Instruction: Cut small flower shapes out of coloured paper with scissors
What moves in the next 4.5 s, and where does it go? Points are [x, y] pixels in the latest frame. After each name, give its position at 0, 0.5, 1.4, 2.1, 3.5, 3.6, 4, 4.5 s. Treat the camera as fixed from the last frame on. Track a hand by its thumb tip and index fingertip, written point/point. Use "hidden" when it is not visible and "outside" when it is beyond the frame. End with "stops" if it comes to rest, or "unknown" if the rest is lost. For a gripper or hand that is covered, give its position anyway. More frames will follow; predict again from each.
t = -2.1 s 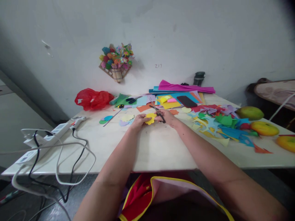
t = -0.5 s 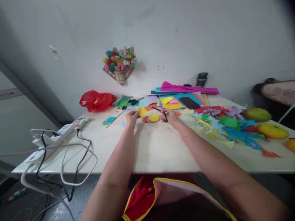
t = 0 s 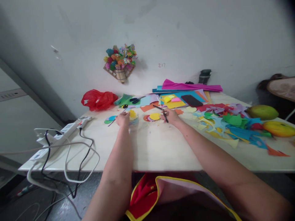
yellow paper circle: [155, 116] [155, 116] [155, 116] [157, 116] [163, 113] [164, 112] [160, 114] [157, 114]
left hand: [129, 113]/[128, 114] [137, 111]/[137, 112] [154, 121]/[156, 119] [153, 119]/[155, 119] [157, 117]/[159, 115] [154, 115]/[155, 112] [159, 116]/[157, 118] [158, 116]/[154, 119]
right hand: [157, 117]/[161, 114] [160, 119]/[162, 114] [164, 116]/[165, 114] [166, 117]/[167, 114] [162, 113]/[163, 114] [162, 112]/[163, 113] [159, 116]/[158, 116] [159, 116]/[162, 118]

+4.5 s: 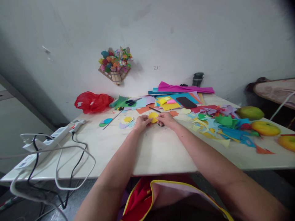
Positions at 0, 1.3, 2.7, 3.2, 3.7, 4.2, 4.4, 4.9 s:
yellow paper circle: [153, 117] [126, 109] [125, 113] [143, 115] [145, 118] hidden hidden hidden
light blue paper flower: [132, 124] [132, 124] [131, 123] [150, 113] [146, 114] [145, 116] [146, 116] [148, 118]
left hand: [154, 118]/[150, 121] [126, 109]/[126, 111] [125, 113]/[124, 113] [143, 114]/[141, 116] [143, 116]/[144, 116] [146, 115]/[144, 117] [146, 115]/[145, 117] [149, 118]/[145, 118]
right hand: [155, 118]/[158, 120] [146, 124]/[145, 123] [136, 123]/[134, 125] [150, 113]/[149, 114] [150, 117]/[150, 120] [149, 119]/[148, 119] [154, 113]/[153, 113] [147, 117]/[152, 120]

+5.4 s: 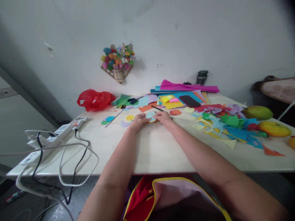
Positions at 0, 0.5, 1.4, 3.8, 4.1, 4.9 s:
light blue paper flower: [151, 116] [151, 116] [151, 114] [160, 104] stops
smartphone: [189, 101] [189, 101] [189, 101] [186, 97] [178, 99] [178, 101]
left hand: [153, 119]/[149, 118] [152, 119]/[149, 118] [153, 114]/[151, 116] [162, 102]/[159, 106] stops
right hand: [151, 115]/[156, 118] [151, 115]/[156, 118] [152, 113]/[156, 116] [184, 97]/[191, 94] [176, 104]/[185, 98] [184, 107]/[184, 103]

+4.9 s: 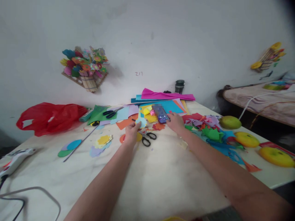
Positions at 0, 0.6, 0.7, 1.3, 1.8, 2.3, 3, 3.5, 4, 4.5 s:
light blue paper flower: [141, 123] [143, 124] [143, 124] [147, 126] [148, 127] [148, 127] [148, 127] [147, 125] [149, 127] [150, 129]
left hand: [143, 121]/[140, 125] [144, 123]/[142, 127] [144, 123]/[142, 126] [149, 125]/[147, 127] [152, 127]/[147, 129] [151, 125]/[147, 128] [150, 125]/[146, 129] [150, 124]/[146, 128] [152, 125]/[147, 129] [150, 123]/[150, 128]
right hand: [167, 119]/[167, 115] [165, 123]/[166, 119] [166, 122]/[169, 118] [151, 117]/[150, 124] [149, 124]/[150, 126] [163, 118]/[162, 116] [167, 122]/[166, 120] [168, 120]/[168, 117] [153, 119]/[153, 124] [149, 125]/[153, 127]

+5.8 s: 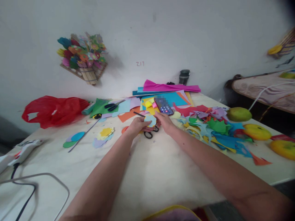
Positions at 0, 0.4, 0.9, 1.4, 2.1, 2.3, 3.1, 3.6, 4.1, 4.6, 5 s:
black-handled scissors: [149, 131] [149, 131] [149, 131] [149, 131] [149, 131] [149, 131] [149, 131] [146, 130] [147, 127] [147, 122] [145, 132]
light blue paper flower: [150, 121] [150, 121] [150, 121] [150, 121] [150, 120] [150, 119] [147, 118] [134, 110] [132, 115] [133, 120] [134, 123]
left hand: [154, 122]/[153, 122] [155, 122]/[153, 122] [156, 122]/[152, 123] [155, 122]/[153, 122] [155, 121]/[151, 121] [154, 121]/[150, 121] [152, 118]/[147, 119] [138, 109]/[135, 112] [135, 113]/[132, 115] [136, 119]/[134, 120] [136, 122]/[134, 123]
right hand: [153, 112]/[153, 118] [150, 115]/[153, 119] [148, 118]/[153, 121] [149, 118]/[153, 121] [150, 117]/[155, 121] [151, 117]/[154, 120] [149, 116]/[151, 119] [148, 132]/[146, 127] [151, 126]/[147, 122] [142, 119]/[145, 118] [140, 125]/[144, 126]

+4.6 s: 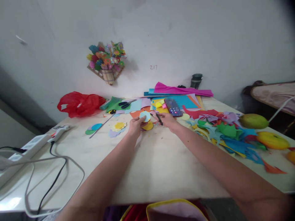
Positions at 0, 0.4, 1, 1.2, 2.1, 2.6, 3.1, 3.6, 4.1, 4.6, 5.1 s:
black-handled scissors: [159, 118] [158, 123] [155, 126] stops
right hand: [153, 117]/[154, 117] [151, 121]/[154, 123] [150, 126]/[153, 129] [149, 126]/[153, 130] [150, 128]/[154, 131] stops

